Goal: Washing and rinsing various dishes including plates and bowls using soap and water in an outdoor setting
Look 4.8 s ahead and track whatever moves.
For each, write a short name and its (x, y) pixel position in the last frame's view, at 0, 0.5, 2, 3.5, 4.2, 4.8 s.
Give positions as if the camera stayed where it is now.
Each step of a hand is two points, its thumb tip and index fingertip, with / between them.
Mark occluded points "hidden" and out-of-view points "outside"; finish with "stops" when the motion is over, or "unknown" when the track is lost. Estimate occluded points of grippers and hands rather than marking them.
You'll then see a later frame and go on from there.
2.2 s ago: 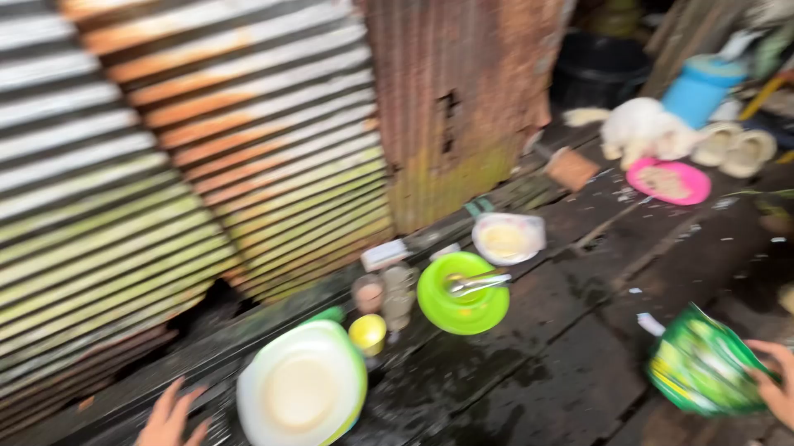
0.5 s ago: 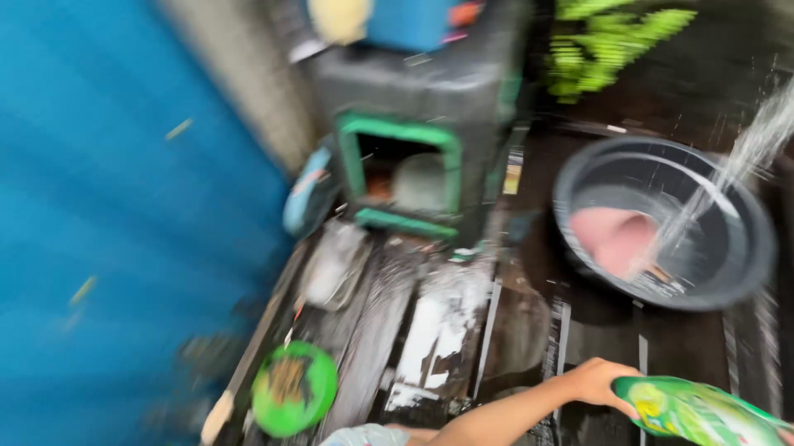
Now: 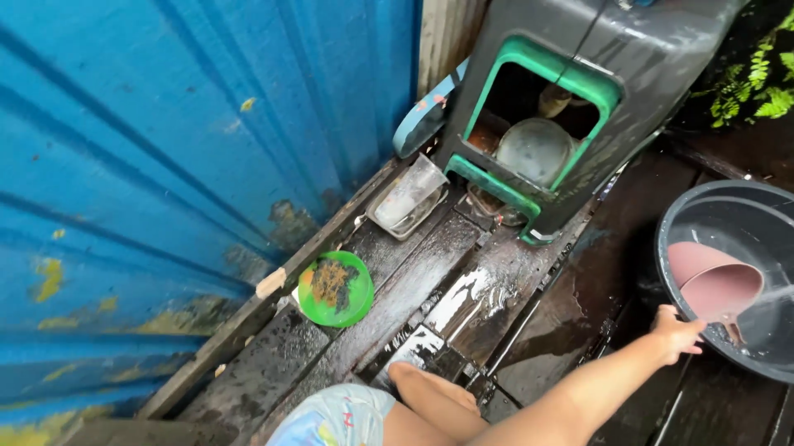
green Sunlight dish soap pouch: outside outside outside outside (666, 370) (693, 410)
small green plastic bowl: (335, 289) (335, 289) outside stops
left hand: (708, 319)/(677, 307) (527, 311)/(517, 303) outside (723, 372)/(718, 365) (629, 332)/(641, 313) (690, 380)/(716, 360)

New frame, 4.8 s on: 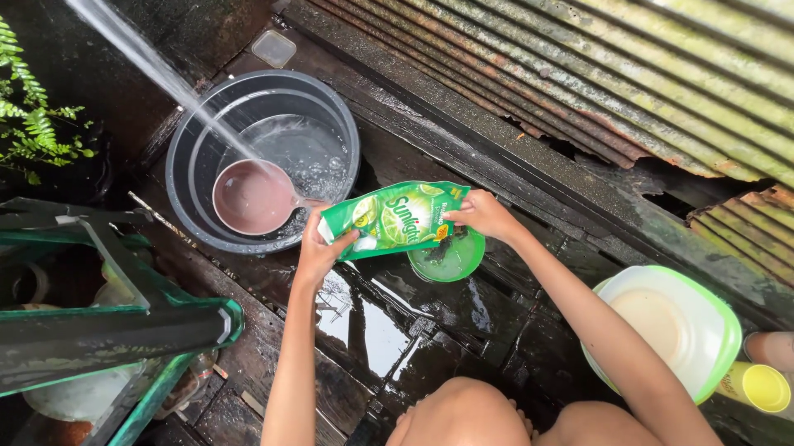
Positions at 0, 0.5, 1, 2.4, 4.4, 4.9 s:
green Sunlight dish soap pouch: (392, 219) (402, 213) (402, 210) (403, 210) (237, 440) (237, 440)
pink water dipper: (254, 197) (254, 197) (254, 197) (254, 197) (242, 187) (278, 182)
left hand: (361, 236)/(342, 212) (369, 226)/(351, 198) stops
right hand: (454, 218)/(451, 208) (452, 215)/(463, 226) (451, 215)/(465, 226) (458, 220)/(475, 220) (282, 201)/(291, 195) (310, 188)/(312, 186)

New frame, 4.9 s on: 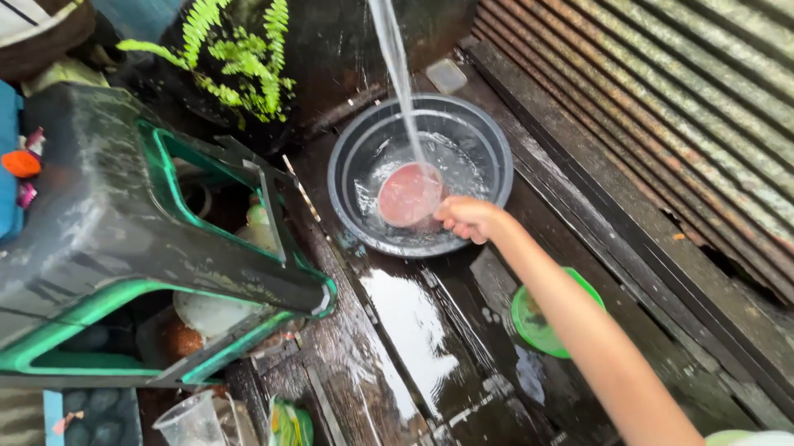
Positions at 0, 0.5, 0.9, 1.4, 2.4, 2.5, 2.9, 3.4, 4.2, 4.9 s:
small green plastic bowl: (546, 316) (546, 316) (546, 316) (559, 310) (557, 311) (558, 311) (559, 310) (557, 315) (563, 309) (562, 310)
pink water dipper: (411, 196) (534, 183) (661, 299) (659, 309) (653, 293) (648, 280) (490, 162) (455, 195) stops
gray-brown scouring pad: (561, 302) (561, 302) (561, 302) (561, 302) (561, 302) (561, 302) (561, 302) (561, 302) (561, 315) (532, 297)
right hand: (438, 212)/(438, 210) (562, 225)/(578, 224) (678, 355)/(698, 357) (660, 371)/(664, 360) (655, 357)/(656, 348) (656, 346)/(654, 337) (513, 201)/(505, 198) (548, 261)/(546, 267) (523, 310)/(523, 311) (513, 311)/(520, 285)

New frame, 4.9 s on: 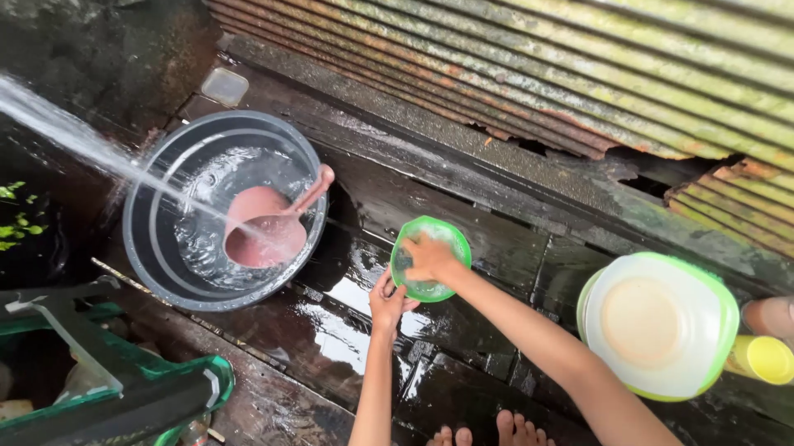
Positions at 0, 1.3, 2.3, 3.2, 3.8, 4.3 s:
small green plastic bowl: (431, 259) (430, 278) stops
white squarish bowl: (653, 325) (653, 325) (653, 325) (632, 310) (348, 279) (362, 248)
left hand: (404, 288)/(391, 265) (311, 269)/(290, 251) (328, 258)/(322, 254) (573, 304)/(563, 292) (342, 329)/(305, 285) (373, 295)/(330, 246)
right hand: (404, 277)/(401, 249) (431, 258)/(418, 227) (424, 264)/(418, 248) (646, 269)/(664, 259) (407, 277)/(401, 253) (429, 224)/(438, 245)

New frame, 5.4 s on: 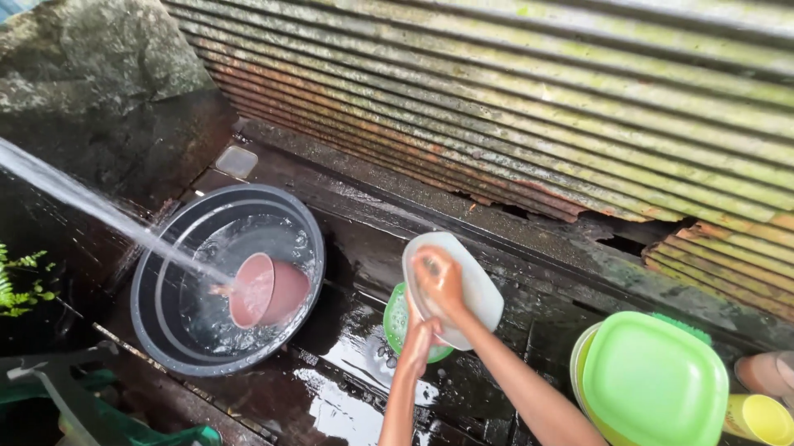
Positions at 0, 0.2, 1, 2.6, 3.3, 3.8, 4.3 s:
white squarish bowl: (453, 290) (445, 295) (473, 294) (453, 285) (448, 302) (434, 294) (446, 313)
gray-brown scouring pad: (431, 266) (441, 279) (433, 263) (441, 239) (451, 248) (442, 255) (417, 260)
left hand: (444, 331)/(408, 280) (435, 339)/(402, 290) (447, 330)/(413, 269) (426, 275)/(417, 258) (413, 287)/(415, 270) (412, 287)/(405, 267) (401, 306)/(399, 292)
right hand: (414, 262)/(412, 260) (433, 272)/(434, 268) (418, 260)/(430, 254) (429, 234)/(432, 231) (447, 234)/(447, 229) (435, 245)/(440, 231) (409, 261)/(414, 253)

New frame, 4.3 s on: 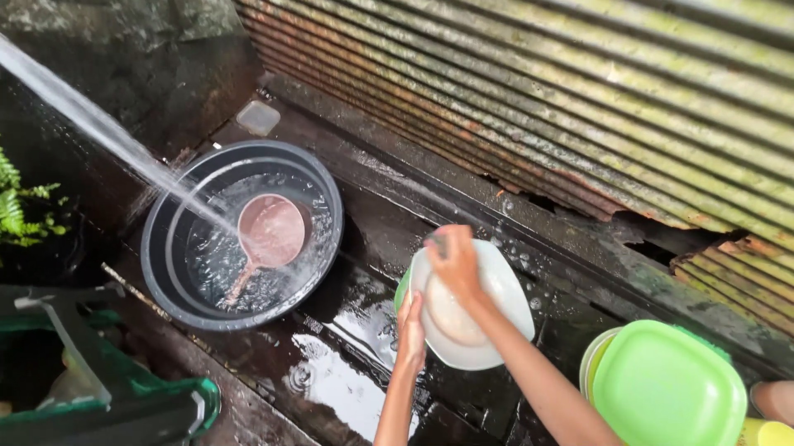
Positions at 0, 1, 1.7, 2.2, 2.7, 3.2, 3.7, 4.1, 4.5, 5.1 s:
white squarish bowl: (470, 304) (371, 335) (393, 289) (392, 268) (399, 272) (404, 291) (422, 284) (389, 242) (406, 282) (412, 298)
gray-brown scouring pad: (438, 244) (377, 348) (454, 226) (405, 333) (406, 261) (405, 230) (398, 205) (386, 274) (414, 209) (397, 219)
left hand: (420, 289)/(418, 275) (307, 352)/(282, 338) (335, 298)/(347, 293) (334, 278)/(354, 277) (352, 261)/(369, 267) (369, 267)/(369, 258) (384, 264)/(408, 264) (346, 249)/(371, 245) (391, 250)/(399, 261) (365, 269)/(385, 274)
right hand: (430, 244)/(437, 237) (406, 432)/(365, 381) (429, 223)/(445, 215) (382, 322)/(384, 316) (387, 249)/(391, 257) (401, 223)/(405, 223) (378, 204)/(389, 197) (368, 269)/(379, 269) (402, 202)/(407, 204) (382, 216)/(386, 215)

